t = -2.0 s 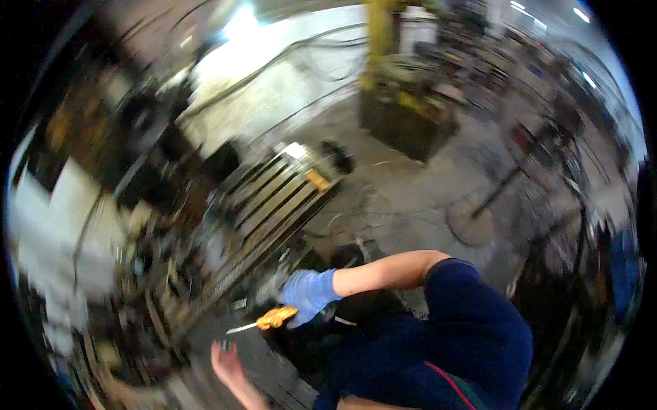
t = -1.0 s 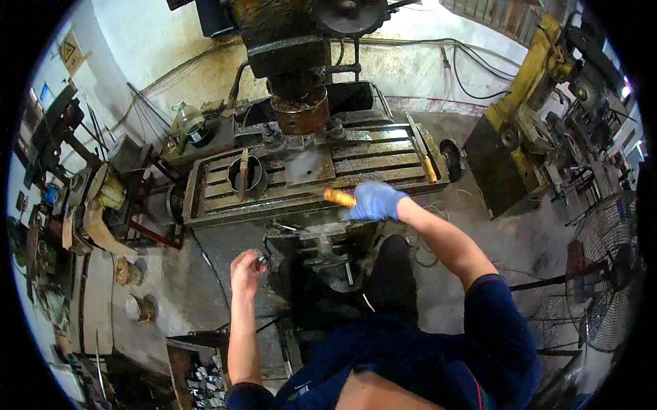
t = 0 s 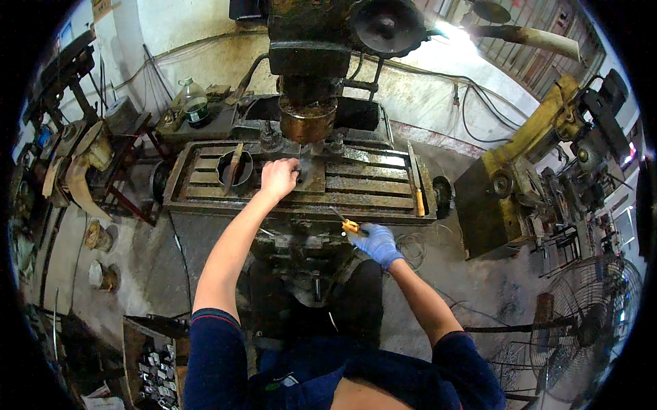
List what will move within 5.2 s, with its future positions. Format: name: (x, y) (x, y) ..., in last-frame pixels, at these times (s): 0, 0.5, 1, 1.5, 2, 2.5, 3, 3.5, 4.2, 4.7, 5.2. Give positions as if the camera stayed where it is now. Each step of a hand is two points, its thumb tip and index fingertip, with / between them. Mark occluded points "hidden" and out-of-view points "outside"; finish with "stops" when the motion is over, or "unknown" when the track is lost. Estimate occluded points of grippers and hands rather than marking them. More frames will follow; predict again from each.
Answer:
wooden-handled oil brush: (233, 166) (233, 166) (233, 166) (233, 166) (233, 166) (233, 166) (231, 167) (259, 163) (288, 160) (296, 164) (298, 166)
long machine feed lever: (524, 36) (524, 36) (527, 33) (479, 108) (484, 107) (477, 115) (480, 118) (485, 117) (472, 127) (463, 132) (462, 132)
small shiny metal block: (298, 171) (304, 149) (304, 148) (301, 151) (302, 151) (303, 152) (303, 152) (303, 152) hidden hidden hidden
left hand: (295, 173)/(296, 166) (305, 158)/(304, 150) (306, 156)/(301, 144) (303, 157)/(292, 159) (302, 155)/(291, 157) (293, 163)/(289, 156) (238, 189)/(227, 168) (242, 173)/(244, 171) (280, 162)/(279, 159) (280, 170)/(285, 167) (281, 172)/(286, 171)
right hand: (349, 236)/(360, 231) (400, 245)/(404, 238) (593, 65)/(577, 36) (544, 172)/(522, 157) (541, 158)/(520, 148) (526, 172)/(509, 159) (523, 169)/(505, 151) (533, 163)/(512, 155) (521, 179)/(497, 178) (503, 189)/(479, 177) (497, 191)/(477, 190)

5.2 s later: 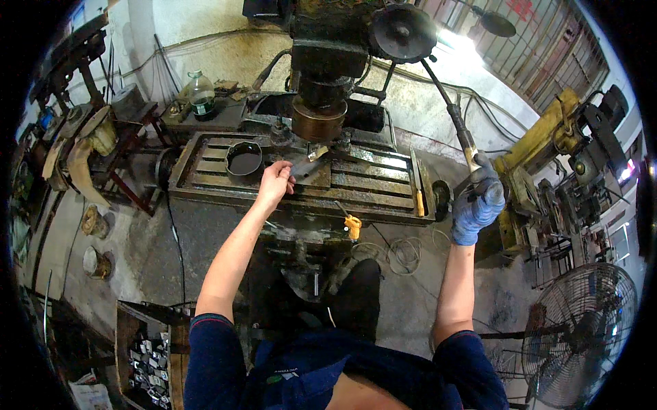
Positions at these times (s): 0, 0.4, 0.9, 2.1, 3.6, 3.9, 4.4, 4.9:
orange air blow gun with metal nozzle: (352, 224) (352, 224) (352, 224) (352, 224) (340, 187) (337, 190) (319, 259) (319, 258)
wooden-handled oil brush: (305, 161) (306, 162) (306, 157) (236, 154) stops
long machine feed lever: (463, 133) (472, 128) (485, 117) (514, 49) stops
left hand: (288, 166)/(293, 165) (289, 163)/(291, 165) (290, 161)/(293, 163) (231, 167)/(227, 161) (203, 220)/(202, 213) (258, 233)/(265, 223) (261, 224)/(271, 225) (164, 294)/(162, 281)
right hand: (493, 189)/(475, 189) (506, 180)/(486, 177) (527, 160)/(508, 143) (372, 235)/(376, 229) (340, 204)/(361, 204) (336, 206)/(360, 208) (327, 280)/(344, 269) (325, 287)/(324, 268)

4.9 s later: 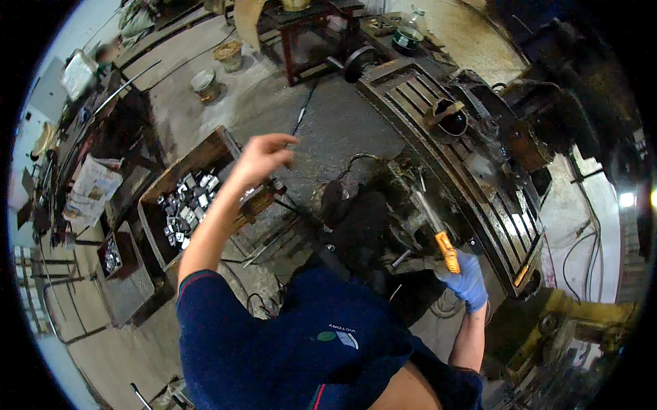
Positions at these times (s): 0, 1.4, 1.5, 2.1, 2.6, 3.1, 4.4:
orange air blow gun with metal nozzle: (446, 247) (432, 244) (444, 248) (475, 241) stops
small shiny metal block: hidden (388, 168) (403, 181) (482, 172) (496, 161) (494, 156) (497, 161)
left hand: (288, 156)/(296, 145) (377, 160)/(377, 161) (397, 174)/(394, 174) (472, 173)/(475, 170) (487, 164)/(489, 162) (488, 160)/(487, 149) (479, 158)/(481, 150)
right hand: (434, 273)/(441, 258) (422, 268)/(437, 264) (433, 270)/(444, 268) (465, 242)/(468, 249) (472, 288)/(474, 288) unknown

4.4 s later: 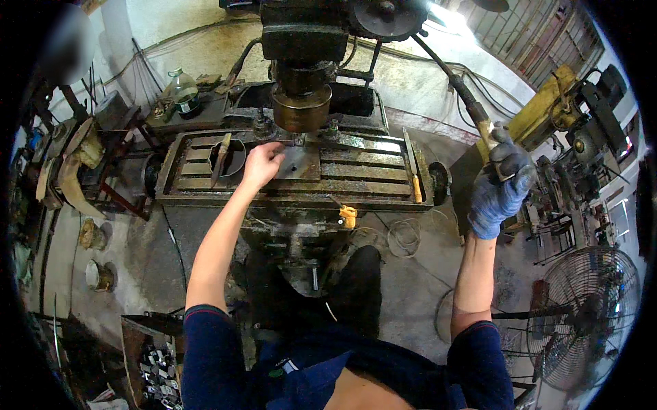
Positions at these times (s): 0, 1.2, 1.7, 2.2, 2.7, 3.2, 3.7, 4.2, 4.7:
orange air blow gun with metal nozzle: (348, 214) (348, 214) (348, 214) (348, 214) (348, 214) (348, 214) (335, 208) (373, 211) (317, 160)
long machine feed lever: (476, 113) (459, 118) (483, 109) (513, 85) (533, 60) hidden hidden hidden hidden
left hand: (282, 156)/(279, 147) (218, 203)/(220, 197) (128, 332)/(123, 328) (151, 346)/(147, 345) (150, 336)/(149, 335) (148, 330)/(142, 324) (161, 307)/(155, 304) (130, 332)/(127, 330) (141, 270)/(139, 270)
right hand: (526, 173)/(502, 171) (502, 169)/(485, 176) (533, 151)/(520, 133) (557, 108)/(553, 106) (566, 106)/(572, 94) (378, 223)/(381, 219) (329, 221)/(336, 221) (363, 228)/(379, 207) (318, 179)/(333, 176)

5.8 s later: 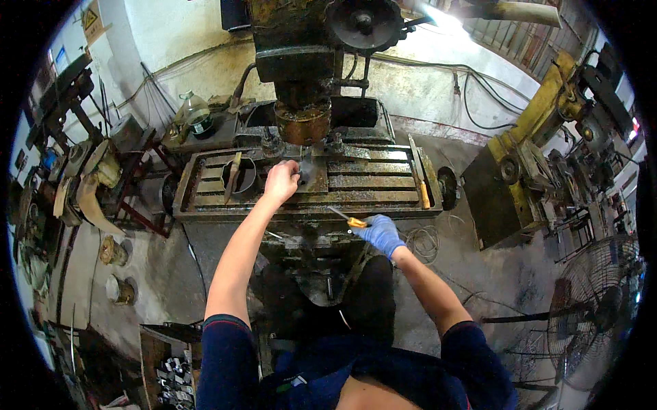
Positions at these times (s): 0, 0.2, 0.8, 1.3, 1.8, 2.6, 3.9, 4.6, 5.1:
wooden-handled oil brush: (232, 175) (232, 175) (232, 175) (232, 175) (232, 175) (236, 173) (293, 166) (302, 171) (301, 171)
long machine feed lever: (508, 11) (508, 11) (508, 11) (514, 35) (475, 100) (471, 102) (461, 119) (454, 124) (462, 113)
small shiny metal block: (298, 175) (300, 170) (305, 154) (307, 153) (308, 155) (307, 154) hidden hidden hidden
left hand: (297, 175)/(295, 170) (297, 175)/(298, 167) (307, 161)/(300, 154) (308, 158)/(300, 153) (308, 161)/(297, 162) (237, 196)/(229, 178) (284, 173)/(285, 169) (286, 178)/(289, 174) (284, 177)/(288, 174)
right hand: (352, 230)/(364, 226) (368, 237)/(377, 232) (423, 217)/(426, 211) (579, 55)/(560, 25) (534, 150)/(509, 141) (530, 149)/(505, 139) (512, 170)/(490, 167) (500, 177)/(479, 177) (517, 160)/(492, 162)

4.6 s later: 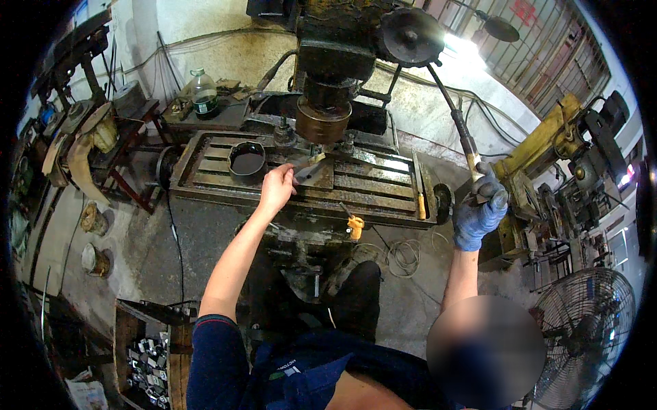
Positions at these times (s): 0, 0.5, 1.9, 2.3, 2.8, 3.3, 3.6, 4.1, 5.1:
orange air blow gun with metal nozzle: (355, 224) (355, 224) (355, 224) (355, 224) (356, 225) (366, 201) (333, 174) (323, 253) (297, 288)
wooden-handled oil brush: (307, 165) (306, 165) (295, 148) (234, 152) (239, 158) stops
long machine feed lever: (467, 142) (477, 134) (530, 73) (529, 62) (529, 62) (529, 62) (529, 62) (529, 62) hidden
left hand: (291, 170)/(293, 166) (289, 168)/(293, 166) (283, 153)/(282, 150) (229, 164)/(226, 159) (222, 185)/(213, 173) (211, 224)/(206, 213) (224, 227)/(219, 215) (258, 241)/(266, 232) (139, 347)/(131, 339)
right hand: (502, 195)/(481, 193) (518, 182)/(495, 181) (572, 87)/(568, 71) (399, 232)/(396, 229) (345, 233)/(347, 229) (359, 221)/(375, 213) (331, 190)/(348, 190) (332, 277)/(347, 267) (315, 302)/(319, 291)

